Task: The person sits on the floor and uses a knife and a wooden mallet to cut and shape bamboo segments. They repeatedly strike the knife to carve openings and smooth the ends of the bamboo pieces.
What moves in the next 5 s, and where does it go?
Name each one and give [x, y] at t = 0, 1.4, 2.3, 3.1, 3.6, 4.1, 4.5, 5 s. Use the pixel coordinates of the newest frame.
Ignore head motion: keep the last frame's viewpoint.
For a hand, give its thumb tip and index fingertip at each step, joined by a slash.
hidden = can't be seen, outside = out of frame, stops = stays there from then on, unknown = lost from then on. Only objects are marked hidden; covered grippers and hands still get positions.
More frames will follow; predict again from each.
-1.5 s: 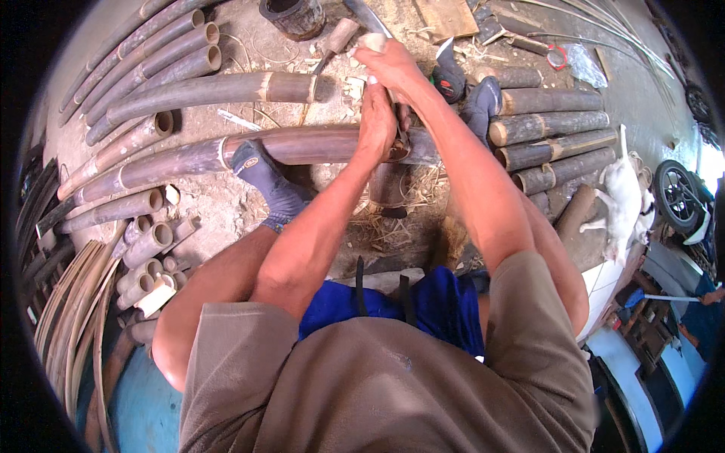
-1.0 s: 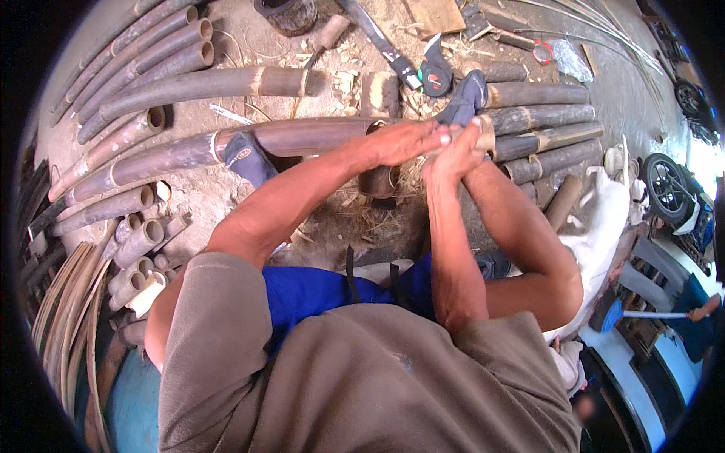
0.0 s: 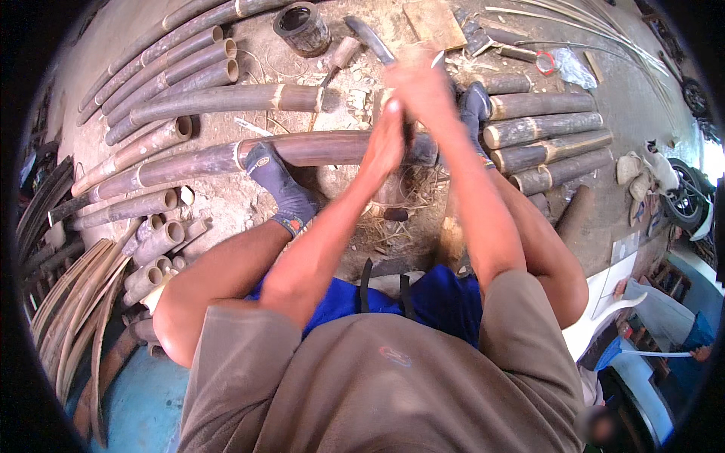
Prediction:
long dark bamboo pole: [240, 156] [235, 157] [236, 158] [231, 158] [252, 139] [292, 123] [259, 136] [354, 124]
short mottled grey bamboo segment: [68, 208] [68, 208] [63, 236] [63, 229] [63, 234] [68, 231] [80, 231] [116, 215]
curved knife with wooden handle: [412, 82] [440, 180] [377, 228] [401, 234] stops
left hand: [390, 104]/[395, 98] [399, 170]/[378, 125] [376, 168]/[362, 126] [318, 171]/[311, 125] [347, 148]/[334, 111] [291, 146]/[284, 101] [371, 143]/[368, 104] [330, 148]/[323, 110]
right hand: [388, 74]/[401, 67] [417, 176]/[422, 172] [365, 243]/[384, 231] [356, 186]/[363, 158] [351, 150]/[349, 104] [449, 134]/[443, 91] [438, 141]/[421, 93] [488, 147]/[483, 111]

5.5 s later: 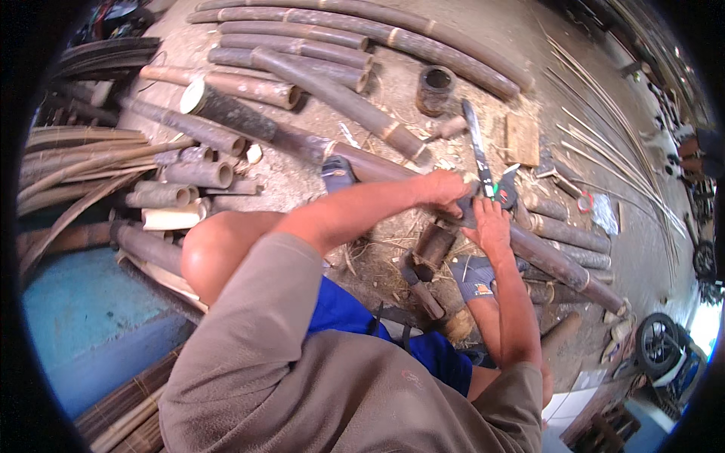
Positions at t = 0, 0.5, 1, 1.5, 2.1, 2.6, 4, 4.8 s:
long dark bamboo pole: [447, 198] [427, 195] [428, 200] [428, 200] [428, 200] [428, 200] [428, 200] [487, 217]
short mottled grey bamboo segment: [230, 111] [262, 117] [277, 140] [270, 137] [272, 142] [264, 139] [372, 134] [553, 172]
left hand: [453, 220]/[459, 192] [217, 61]/[224, 57] [297, 141]/[273, 119] [286, 153]/[268, 137] [270, 165]/[257, 149] [260, 167]/[252, 153] [342, 110]/[335, 93] [407, 213]/[439, 179]
right hand: [464, 233]/[477, 200] [504, 250]/[511, 217] [435, 193]/[452, 164] [202, 136]/[221, 139] [213, 135]/[226, 148] [201, 133]/[220, 147] [360, 198]/[377, 185] [567, 243]/[562, 269]

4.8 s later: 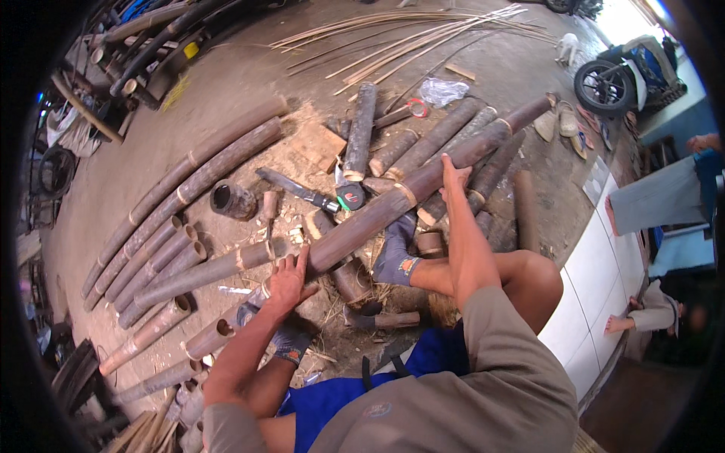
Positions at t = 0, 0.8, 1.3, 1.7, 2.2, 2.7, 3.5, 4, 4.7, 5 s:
long dark bamboo pole: [374, 217] [293, 254] [282, 269] [258, 292] [263, 297] [252, 301] [260, 295] stops
long-bladed machete: [299, 190] [299, 190] [299, 190] [299, 190] [302, 185] [346, 210] [360, 273] [356, 272] [354, 271] [351, 267]
left hand: [315, 290]/[304, 247] [250, 294]/[227, 259] [305, 278]/[301, 239] [261, 313]/[249, 283] [338, 280]/[321, 246] [330, 285]/[311, 253] [345, 252]/[322, 247] [345, 254]/[322, 243] [341, 272]/[323, 247] [342, 273]/[323, 247]
right hand: [446, 154]/[471, 170] [413, 176]/[389, 174] [303, 301]/[310, 285] [356, 227]/[365, 220] [332, 201]/[339, 194] [347, 221]/[355, 231] [379, 315]/[380, 285] [376, 316]/[374, 287] [376, 317]/[374, 286] [374, 313]/[373, 281]

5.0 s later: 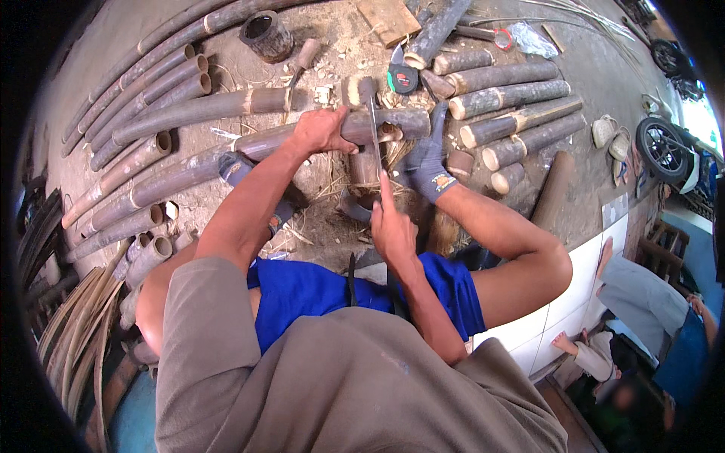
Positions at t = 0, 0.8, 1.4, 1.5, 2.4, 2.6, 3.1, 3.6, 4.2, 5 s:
long dark bamboo pole: [247, 149] [245, 150] [246, 152] [245, 155] [244, 157] [244, 156] [248, 153] [236, 141] [227, 129] [227, 155]
long-bladed machete: [376, 145] [375, 141] [376, 137] [378, 146] [377, 145] [376, 154] [375, 131] [476, 110] [449, 100] [449, 100]
short notched bamboo support block: [362, 163] [362, 163] [362, 163] [362, 163] [362, 163] [362, 163] [362, 163] [362, 163] [367, 154] [363, 180]
left hand: [354, 151]/[343, 117] [350, 153]/[339, 113] [347, 152]/[338, 112] [347, 155]/[336, 116] [344, 155]/[336, 115] [344, 157]/[332, 122] [340, 155]/[336, 117] [342, 136]/[332, 99] [321, 125]/[315, 83] [327, 154]/[317, 118]
right hand: [376, 206]/[389, 170] [376, 204]/[389, 169] [377, 203]/[388, 168] [379, 208]/[390, 173] [379, 210]/[390, 174] [378, 217]/[389, 183] [377, 165]/[388, 132] [469, 134]/[492, 115] [355, 180]/[387, 150] [353, 214]/[386, 184]

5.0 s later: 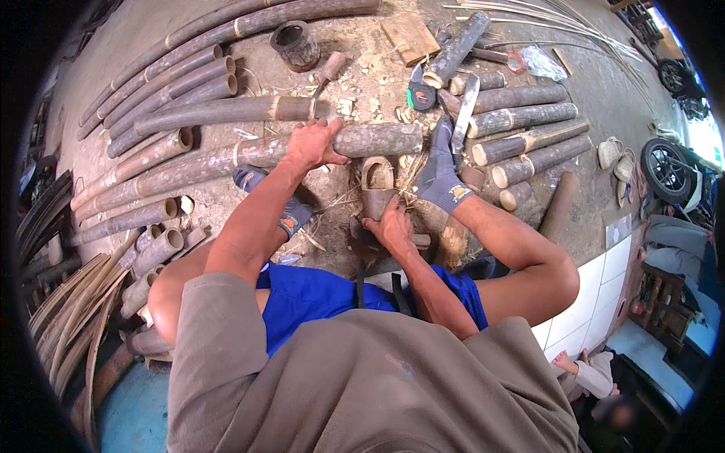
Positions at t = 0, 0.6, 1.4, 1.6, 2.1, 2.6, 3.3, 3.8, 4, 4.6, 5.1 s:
curved knife with wooden handle: [391, 238] [391, 238] [384, 250] [377, 247] [396, 217] [417, 217] [420, 207] [418, 190] [423, 158] [430, 211] [436, 188]
medium grey-brown bamboo tube: [227, 110] [227, 110] [218, 105] [207, 107] [209, 35] [401, 51] [415, 61] [413, 54] [410, 59] [246, 87] [236, 117]
left hand: [346, 163]/[339, 128] [352, 162]/[342, 123] [267, 89]/[268, 98] [242, 90]/[248, 95] [254, 31]/[242, 24] [410, 61]/[370, 30] [426, 82]/[383, 54] [425, 89]/[378, 59] [421, 89]/[374, 58] [257, 73]/[232, 96] [384, 108]/[368, 81]
right hand: [366, 222]/[399, 196] [419, 126]/[427, 131] [395, 256]/[405, 243] [391, 263]/[401, 247] [410, 194]/[405, 192] [408, 202]/[402, 199] [407, 186]/[404, 195] [398, 187]/[402, 193] [397, 164]/[401, 172] [410, 227]/[422, 208] [422, 210]/[422, 185]

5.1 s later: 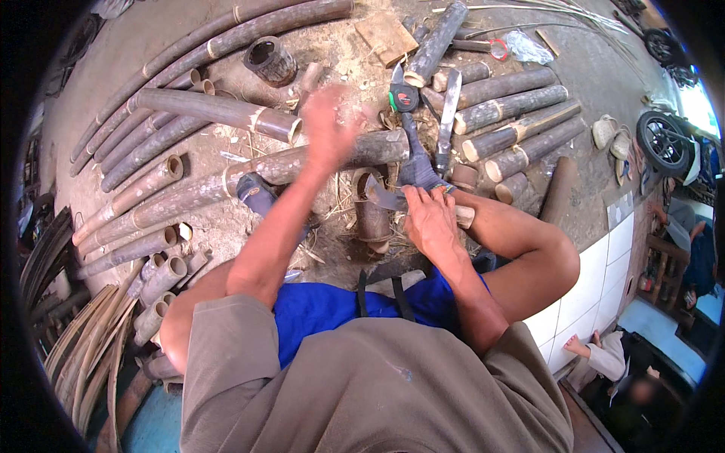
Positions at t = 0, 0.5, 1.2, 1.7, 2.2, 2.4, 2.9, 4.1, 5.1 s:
curved knife with wooden handle: [419, 205] [432, 145] [188, 59] [222, 46] [407, 90] [452, 150] [441, 142] [431, 132] [429, 135]
frayed wooden club mallet: [451, 238] [451, 238] [450, 233] [480, 244] [625, 218] [650, 250] [548, 200] [524, 180] [631, 186]
left hand: [363, 117]/[344, 92] [441, 169]/[422, 144] [205, 37]/[209, 44] [237, 39]/[232, 46] [409, 108]/[392, 85] [456, 162]/[445, 139] [446, 153]/[435, 137] [448, 148]/[425, 134] [434, 147]/[423, 133]
right hand: [414, 217]/[412, 192] [607, 254]/[611, 246] [431, 141]/[443, 132] [451, 197]/[468, 187] [594, 234]/[606, 235] [614, 255]/[637, 247] [520, 255]/[541, 223] [526, 216]/[534, 199] [588, 204]/[578, 195]

